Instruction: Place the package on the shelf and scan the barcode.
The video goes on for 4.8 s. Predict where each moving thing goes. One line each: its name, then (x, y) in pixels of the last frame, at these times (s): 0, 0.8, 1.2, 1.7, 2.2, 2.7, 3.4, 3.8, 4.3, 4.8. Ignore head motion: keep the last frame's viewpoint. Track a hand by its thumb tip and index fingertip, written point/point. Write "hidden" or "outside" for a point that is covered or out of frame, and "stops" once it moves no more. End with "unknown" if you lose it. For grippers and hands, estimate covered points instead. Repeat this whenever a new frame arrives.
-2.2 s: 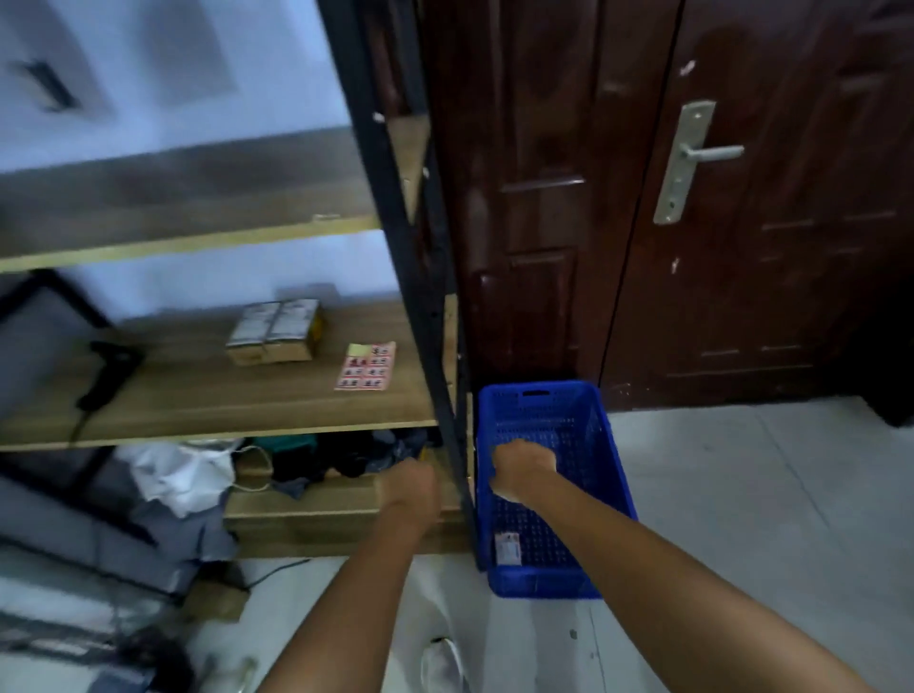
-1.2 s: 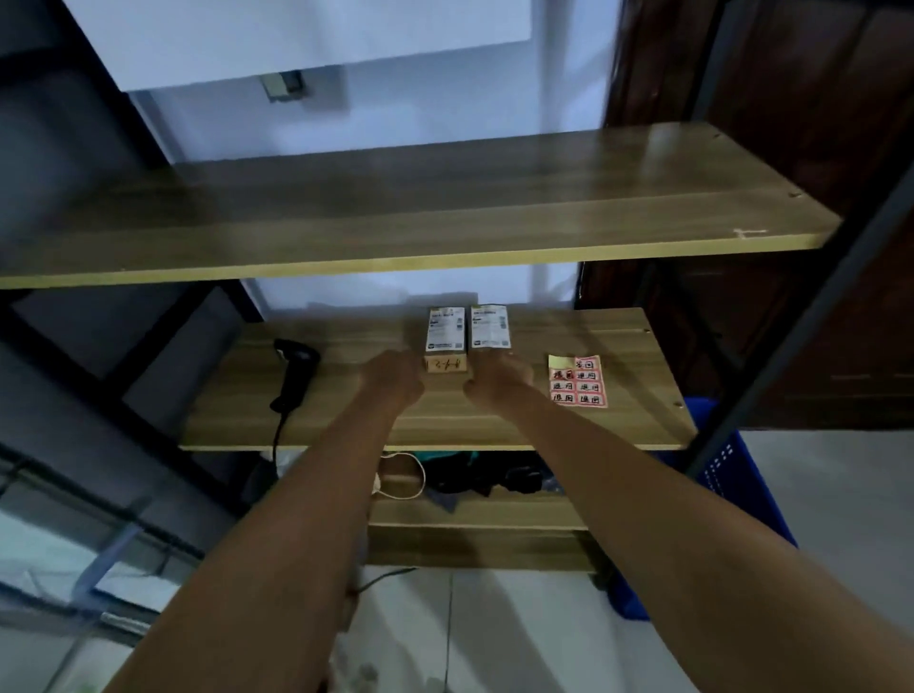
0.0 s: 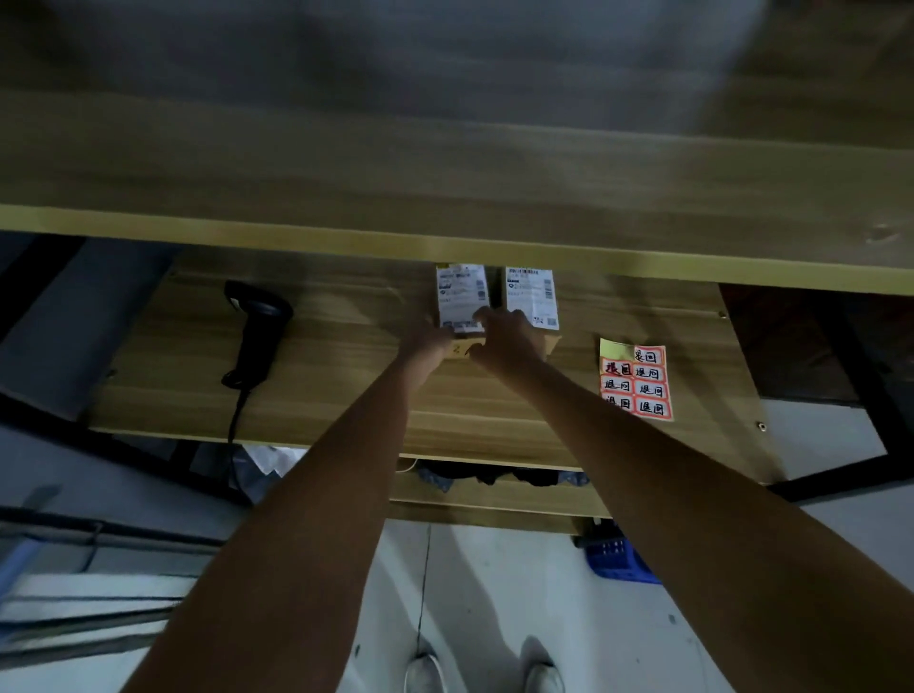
small cardboard package with white label: (461, 306) (445, 371) (412, 381) (343, 362) (174, 367) (182, 370) (366, 357) stops
black corded barcode scanner: (258, 332) (258, 332) (258, 332) (258, 332) (258, 330) (285, 332) (370, 374) (340, 386) (328, 384) (326, 387)
left hand: (454, 331)/(451, 320) (429, 392)/(421, 389) (403, 405)/(389, 402) (330, 379)/(317, 371) (162, 390)/(155, 379) (171, 395)/(167, 379) (353, 382)/(354, 370) (360, 384)/(358, 380) (361, 396)/(356, 400) (363, 389)/(357, 389)
right hand: (478, 350)/(476, 322) (457, 399)/(462, 380) (427, 409)/(432, 380) (386, 377)/(370, 382) (240, 349)/(268, 332) (270, 355)/(282, 350) (352, 387)/(366, 372) (323, 404)/(335, 400) (313, 397)/(329, 406) (312, 401)/(326, 405)

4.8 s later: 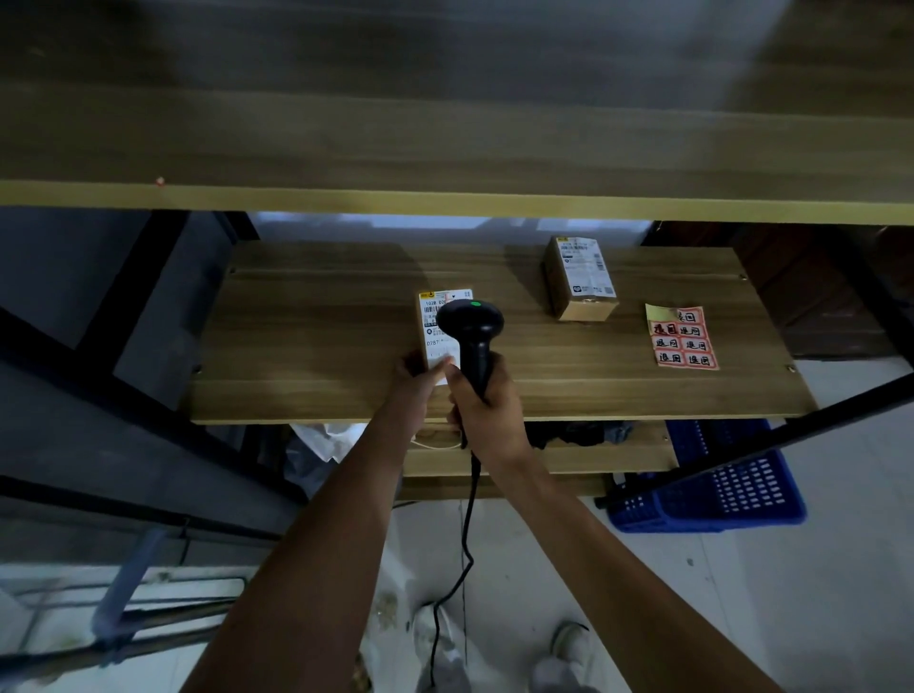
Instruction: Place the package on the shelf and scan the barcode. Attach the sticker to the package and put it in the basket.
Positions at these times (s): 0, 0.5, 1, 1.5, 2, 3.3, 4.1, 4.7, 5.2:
small cardboard package with white label: (440, 340) (437, 340) (434, 340) (334, 353) (258, 362) (477, 323) (542, 357) stops
black corded barcode scanner: (473, 350) (461, 350) (453, 348) (441, 318) (333, 323) stops
sheet of red-bordered stickers: (681, 337) (681, 337) (681, 337) (681, 337) (681, 337) (681, 337) (681, 337) (681, 337) (656, 363)
red-bordered white sticker: hidden hidden hidden hidden hidden (693, 314) (693, 314) (693, 314) (668, 339)
left hand: (458, 361)/(434, 366) (450, 364)/(431, 372) (445, 365)/(445, 363) (341, 368)/(333, 371) (269, 377)/(257, 371) (479, 336)/(463, 333) (543, 367)/(520, 371) (663, 356)/(629, 337) (648, 353)/(621, 353)
right hand: (450, 366)/(461, 369) (440, 368)/(451, 371) (433, 365)/(443, 360) (437, 327)/(432, 324) (332, 337)/(337, 329) (500, 327)/(499, 317) (561, 352)/(556, 350) (678, 355)/(680, 331) (673, 393)/(670, 365)

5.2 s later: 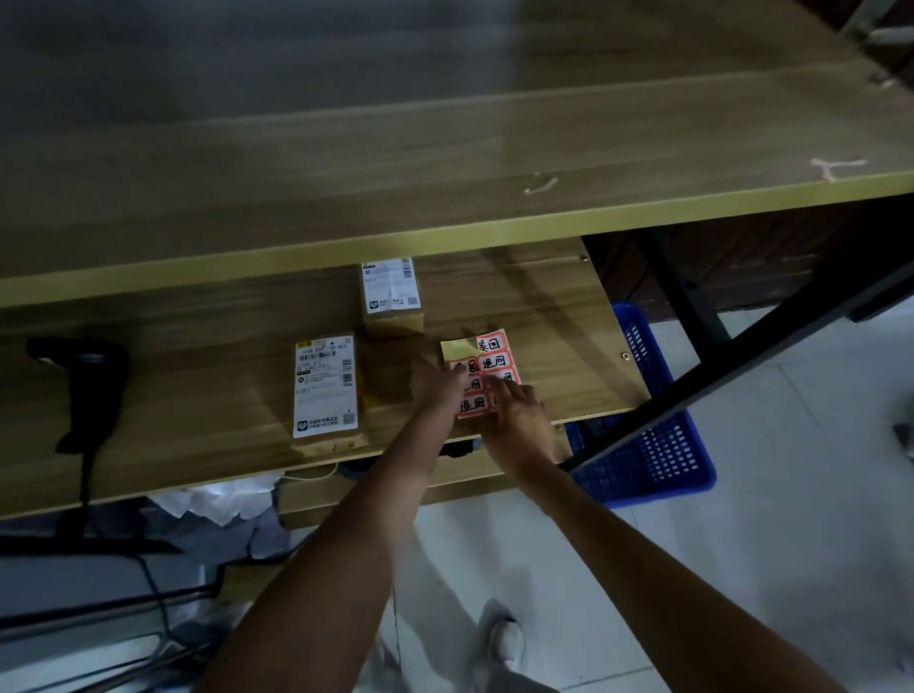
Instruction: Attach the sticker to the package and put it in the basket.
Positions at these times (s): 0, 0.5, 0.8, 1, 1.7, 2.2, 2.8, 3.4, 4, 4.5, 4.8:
sheet of red-bordered stickers: (483, 372) (480, 376) (477, 378) (455, 400) (439, 417) (447, 425) (475, 415) (497, 401) (505, 326) (514, 329) (514, 329)
red-bordered white sticker: (491, 343) (490, 344) (489, 336) (469, 353) (463, 362) (500, 351) (537, 359) (561, 355) (561, 289) (566, 289) (447, 339)
left hand: (463, 365)/(442, 366) (456, 369)/(445, 366) (449, 370)/(443, 369) (445, 377)/(444, 367) (449, 386)/(449, 380) (449, 395)/(450, 391) (476, 390)/(474, 385) (468, 379)/(471, 398) (456, 394)/(454, 395) (448, 407)/(454, 409) (417, 373)/(422, 381)
right hand: (487, 408)/(487, 374) (487, 406)/(489, 370) (503, 365)/(517, 347) (481, 381)/(486, 369) (460, 366)/(464, 368) (501, 351)/(496, 359) (540, 382)/(538, 364) (531, 391)/(560, 358) (527, 324)/(553, 292) (535, 333)/(569, 292) (442, 393)/(441, 345)

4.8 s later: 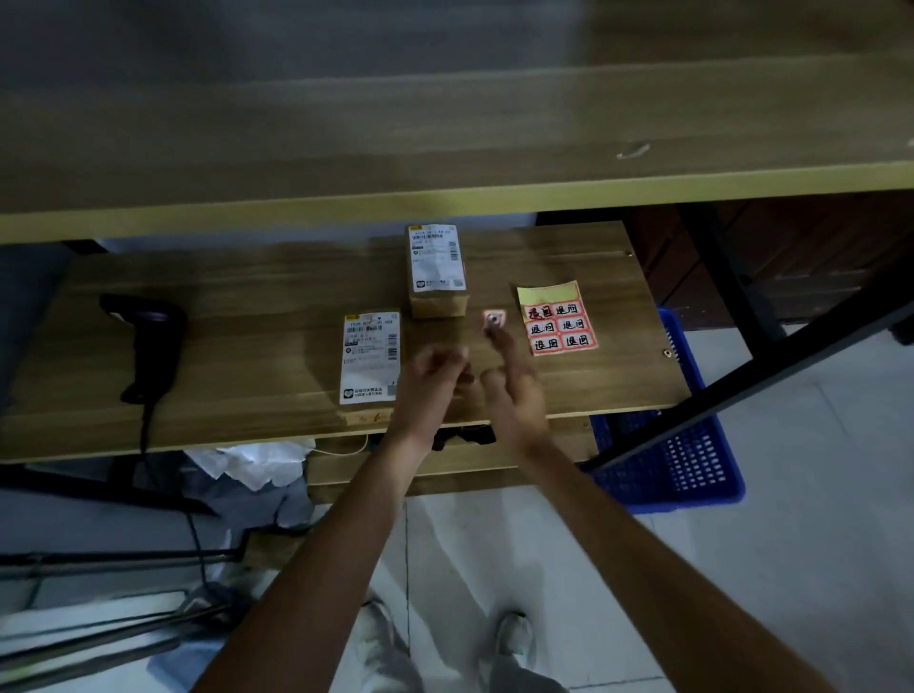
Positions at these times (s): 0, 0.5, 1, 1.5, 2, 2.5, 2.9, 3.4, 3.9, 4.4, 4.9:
small cardboard package with white label: (370, 364) (370, 364) (370, 364) (370, 364) (370, 364) (381, 363) (382, 364) (376, 383) (369, 403) stops
red-bordered white sticker: (494, 320) (386, 349) (352, 352) (368, 343) (381, 330) (389, 317) (390, 319) (381, 339) (376, 349) (370, 353) (369, 354)
left hand: (466, 349)/(469, 357) (377, 357)/(375, 356) (337, 350)/(340, 348) (359, 333)/(361, 346) (368, 318)/(361, 316) (365, 304)/(362, 302) (368, 309)/(365, 304) (365, 329)/(361, 331) (359, 340)/(349, 349) (340, 340)/(344, 350) (339, 338)/(340, 350)
right hand: (489, 370)/(489, 325) (390, 375)/(402, 342) (369, 347)/(361, 348) (373, 338)/(375, 334) (400, 326)/(399, 329) (402, 310)/(405, 320) (408, 313)/(414, 322) (396, 330)/(396, 332) (374, 340)/(387, 353) (385, 339)/(386, 356) (385, 340)/(387, 349)

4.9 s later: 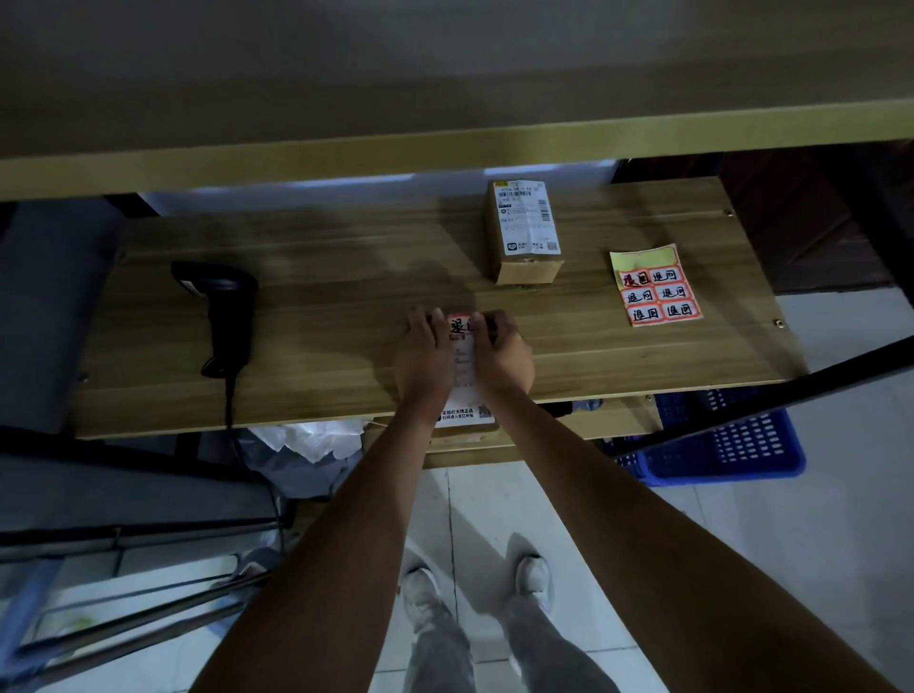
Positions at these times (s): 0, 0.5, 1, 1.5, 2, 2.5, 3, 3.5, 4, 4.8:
left hand: (433, 308)/(428, 322) (442, 311)/(433, 319) (459, 314)/(438, 321) (440, 312)/(432, 319) (450, 309)/(436, 319) (453, 308)/(436, 319) (454, 322)/(441, 325) (460, 320)/(445, 326) (455, 317)/(444, 326) (445, 359)/(432, 347)
right hand: (481, 310)/(477, 320) (482, 312)/(477, 323) (488, 316)/(484, 329) (482, 316)/(482, 324) (482, 306)/(478, 327) (478, 310)/(478, 329) (468, 314)/(475, 333) (469, 322)/(476, 334) (463, 314)/(475, 332) (472, 363)/(470, 357)

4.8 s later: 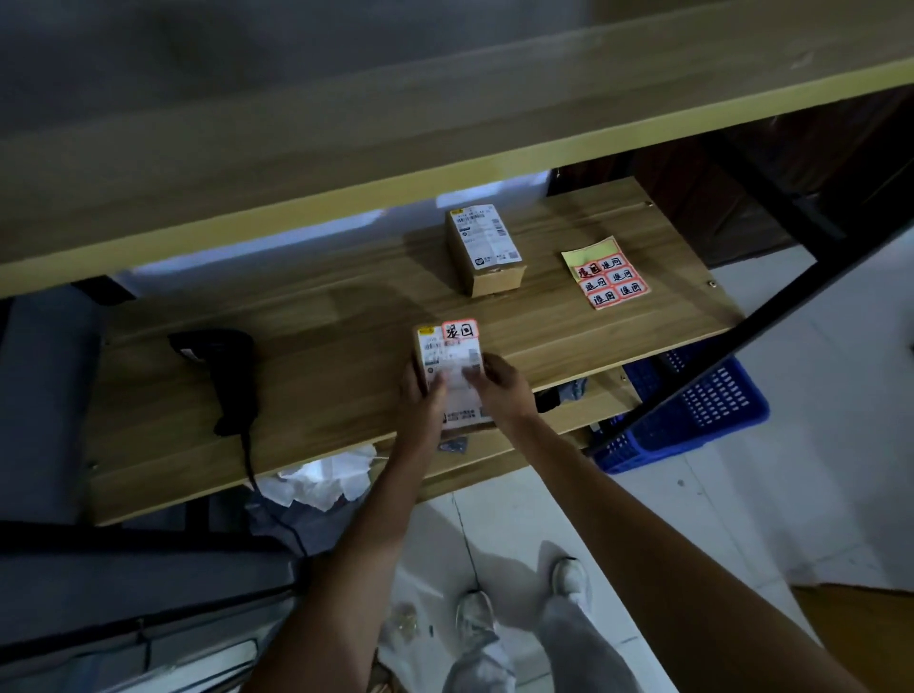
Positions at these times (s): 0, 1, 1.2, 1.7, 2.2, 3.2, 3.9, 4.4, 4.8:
small cardboard package with white label: (453, 376) (823, 438) outside outside (872, 321) (720, 377) (658, 418) (648, 427) (644, 430)
red-bordered white sticker: (458, 332) (838, 388) outside outside (867, 285) (717, 355) (655, 400) (643, 409) (640, 414)
left hand: (444, 368)/(428, 362) (774, 429)/(759, 415) (855, 427)/(832, 410) (892, 376)/(863, 366) (822, 328)/(804, 325) (692, 381)/(685, 384) (640, 422)/(633, 419) (632, 427)/(623, 429) (625, 426)/(618, 428)
right hand: (468, 366)/(465, 363) (806, 433)/(801, 422) (889, 430)/(887, 423) outside/(905, 360) (855, 322)/(844, 315) (711, 379)/(706, 372) (654, 418)/(647, 416) (641, 424)/(637, 423) (640, 430)/(633, 427)

